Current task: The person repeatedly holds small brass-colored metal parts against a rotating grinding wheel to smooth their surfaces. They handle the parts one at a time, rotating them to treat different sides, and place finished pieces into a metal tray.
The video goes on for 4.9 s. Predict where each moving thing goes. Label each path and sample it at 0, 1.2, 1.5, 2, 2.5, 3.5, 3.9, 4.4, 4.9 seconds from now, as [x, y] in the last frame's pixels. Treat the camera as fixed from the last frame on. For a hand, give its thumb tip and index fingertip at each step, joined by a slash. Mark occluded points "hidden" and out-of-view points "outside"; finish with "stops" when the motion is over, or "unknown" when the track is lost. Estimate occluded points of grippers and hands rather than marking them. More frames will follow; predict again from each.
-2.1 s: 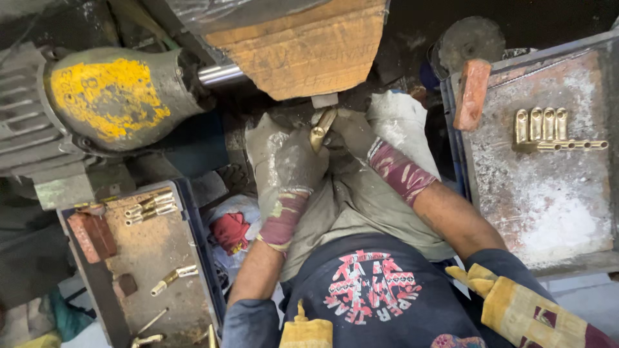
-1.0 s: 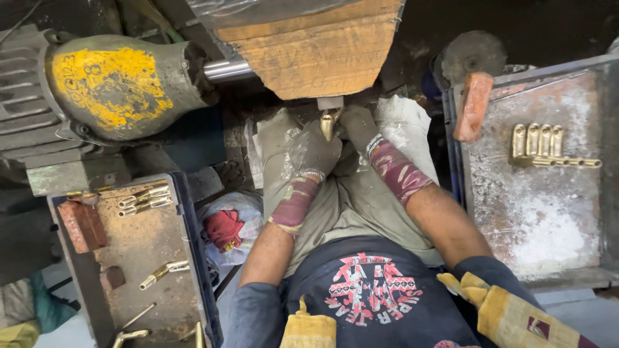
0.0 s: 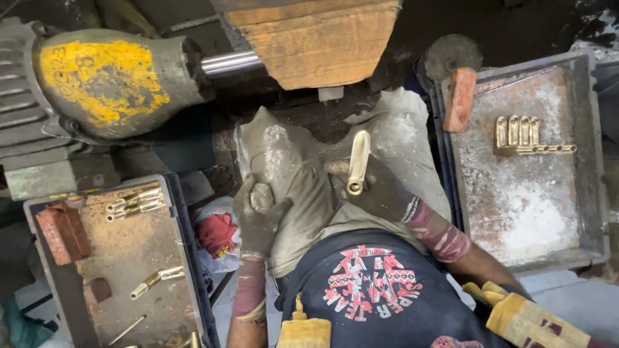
brass lever handle: [359, 161] [332, 111] [325, 110] [326, 105] [322, 107] stops
small wadded rag: [261, 197] [316, 133] [312, 128] [316, 119] [312, 121] [313, 120] [309, 121] [311, 120] [305, 120]
left hand: [288, 200]/[253, 176] [307, 111]/[308, 100] [318, 114]/[301, 93] [325, 109]/[314, 109] [321, 106]/[310, 101] [322, 111]/[312, 113] [318, 108]/[301, 98] [315, 106]/[307, 95] [315, 110]/[314, 118]
right hand: [342, 189]/[330, 167] [326, 126]/[320, 116] [323, 124]/[315, 117] [325, 115]/[324, 109] [324, 116]/[324, 110] [327, 110]/[329, 105] [323, 120]/[326, 110] stops

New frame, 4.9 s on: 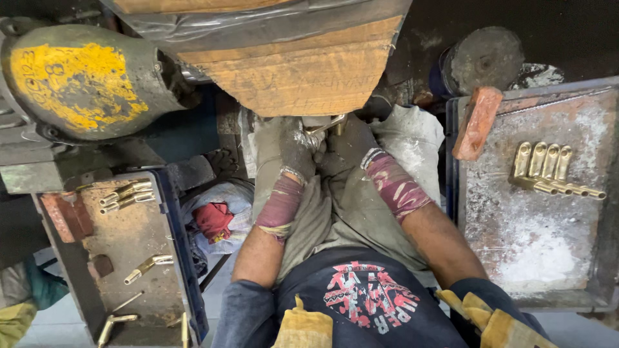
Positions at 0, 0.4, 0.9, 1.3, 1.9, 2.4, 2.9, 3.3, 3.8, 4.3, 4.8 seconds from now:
brass lever handle: [330, 125] [341, 123] [350, 151] [344, 140] [351, 141] [353, 138] [364, 137] [363, 135] [352, 179] [335, 238] [346, 218]
small wadded rag: [312, 140] [324, 135] [338, 145] [334, 137] [338, 134] [340, 136] [346, 133] [346, 131] [333, 163] [323, 214] [342, 184]
left hand: [324, 130]/[323, 139] [334, 126]/[322, 128] [328, 113]/[348, 131] [315, 107]/[341, 114] [317, 103]/[351, 110] [319, 105]/[352, 107] [331, 103]/[364, 121] [336, 103]/[362, 108] [316, 130]/[346, 143] [311, 198]/[352, 186] [346, 176]/[365, 162]
right hand: [332, 137]/[340, 120] [338, 134]/[343, 121] [343, 180]/[350, 164] [332, 165]/[339, 151] [334, 166]/[340, 156] [342, 153]/[348, 143] [348, 151]/[348, 153] [348, 146]/[350, 137] [338, 183]/[330, 173] [327, 252]/[320, 243] [327, 248]/[325, 230]

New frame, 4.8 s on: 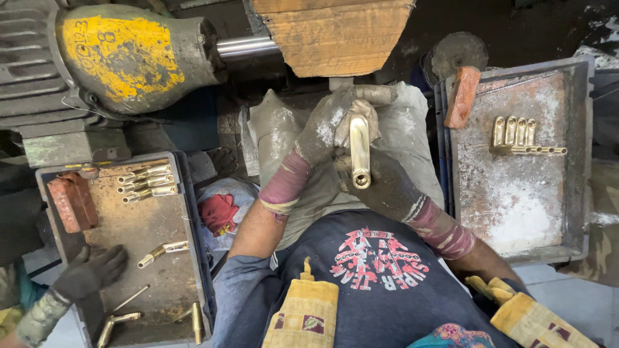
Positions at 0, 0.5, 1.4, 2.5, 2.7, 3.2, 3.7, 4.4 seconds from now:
brass lever handle: [360, 151] [358, 138] [340, 98] [340, 94] [340, 95] [342, 107] [364, 150] [504, 139]
small wadded rag: [356, 118] [356, 108] [319, 113] [316, 113] [317, 114] [320, 114] [363, 122] [352, 132]
left hand: [362, 105]/[375, 98] [364, 101]/[366, 94] [324, 103]/[316, 89] [323, 108]/[315, 92] [320, 114]/[314, 95] [328, 97]/[325, 96] [360, 96]/[382, 100] [350, 107]/[359, 110]
right hand: [342, 185]/[341, 166] [340, 173]/[340, 154] [342, 116]/[348, 106] [342, 117]/[342, 111] [343, 120]/[343, 108] [344, 130]/[342, 127] [348, 173]/[347, 161] [483, 161]/[482, 155]

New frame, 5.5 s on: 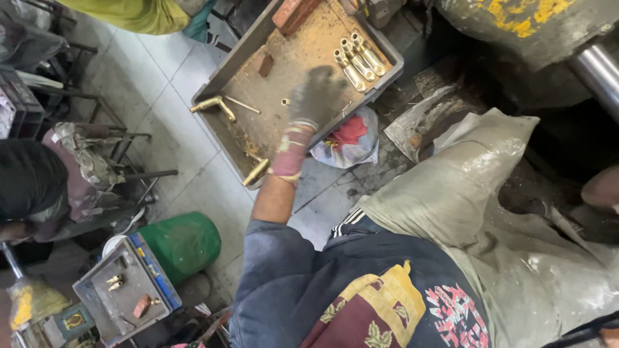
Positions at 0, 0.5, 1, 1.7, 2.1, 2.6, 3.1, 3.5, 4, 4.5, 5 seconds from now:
brass lever handle: [293, 101] [310, 120] [508, 167] [564, 246] [576, 221] [599, 233] [579, 223] [583, 228] [589, 230] [538, 198] [575, 212]
small wadded rag: hidden hidden hidden [506, 234] [532, 221] [559, 231] [544, 222] [540, 225] [548, 228] [545, 222] [543, 216]
left hand: [339, 94]/[340, 84] [309, 106]/[299, 97] [489, 162]/[493, 133] [516, 220]/[531, 217] [552, 213]/[558, 216] [588, 211]/[588, 226] [570, 201]/[558, 217] [567, 207]/[567, 208] [552, 217]/[577, 207] [499, 188]/[503, 182] [551, 219]/[550, 212]

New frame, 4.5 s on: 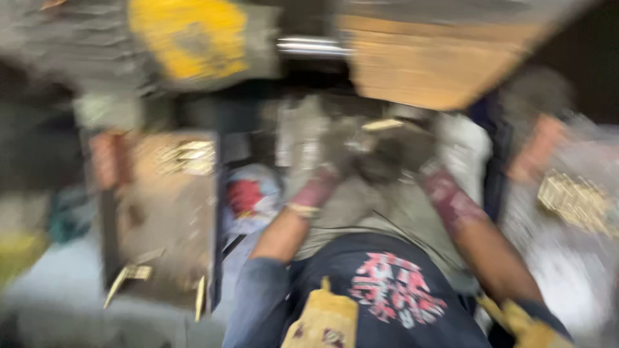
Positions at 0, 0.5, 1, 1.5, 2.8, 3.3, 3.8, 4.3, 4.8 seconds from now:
brass lever handle: [382, 125] [415, 114] [460, 167] [446, 177] [457, 134] [446, 131] [455, 135] [451, 136] [449, 130]
small wadded rag: [398, 137] [400, 132] [407, 149] [414, 171] [432, 145] [428, 144] [429, 150] [424, 147] [429, 139]
left hand: [360, 136]/[360, 129] [404, 131]/[402, 126] [418, 173]/[424, 150] [411, 151]/[419, 131] [437, 130]/[442, 134] [434, 130]/[437, 131] [436, 132]/[441, 136] [429, 129]/[433, 134] [437, 131]/[437, 134]
right hand: [388, 143]/[380, 134] [433, 118]/[420, 117] [419, 175]/[419, 157] [412, 190]/[413, 189] [448, 146]/[448, 129] [436, 143]/[435, 134] [452, 144]/[450, 134] [444, 141]/[446, 135] [442, 135]/[450, 141]

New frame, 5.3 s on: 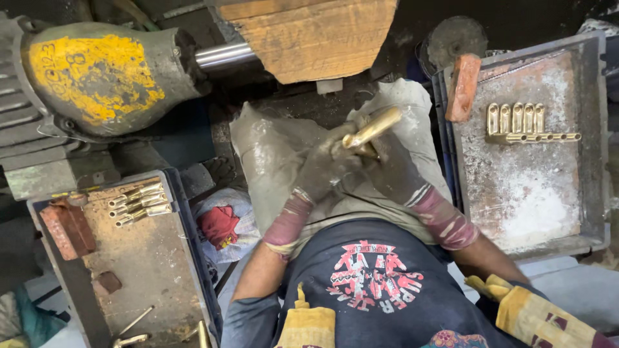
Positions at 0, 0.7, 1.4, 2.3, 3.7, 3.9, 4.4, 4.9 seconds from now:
brass lever handle: [370, 130] [320, 115] [325, 101] [335, 131] [327, 107] stops
orange polishing compound bar: [462, 88] [438, 67] [338, 133] [467, 77] [456, 84] stops
left hand: [353, 155]/[350, 129] [314, 124]/[307, 113] [317, 109]/[310, 103] [319, 140]/[313, 116] [328, 122]/[316, 105] [332, 117]/[317, 107] [332, 115]/[324, 108] [327, 112]/[319, 105]
right hand: [358, 156]/[358, 126] [423, 64]/[447, 59] [326, 128]/[329, 121] [451, 70]/[495, 47] [351, 107]/[337, 109] [348, 113]/[335, 108] [347, 107]/[334, 105] [345, 108]/[336, 104]

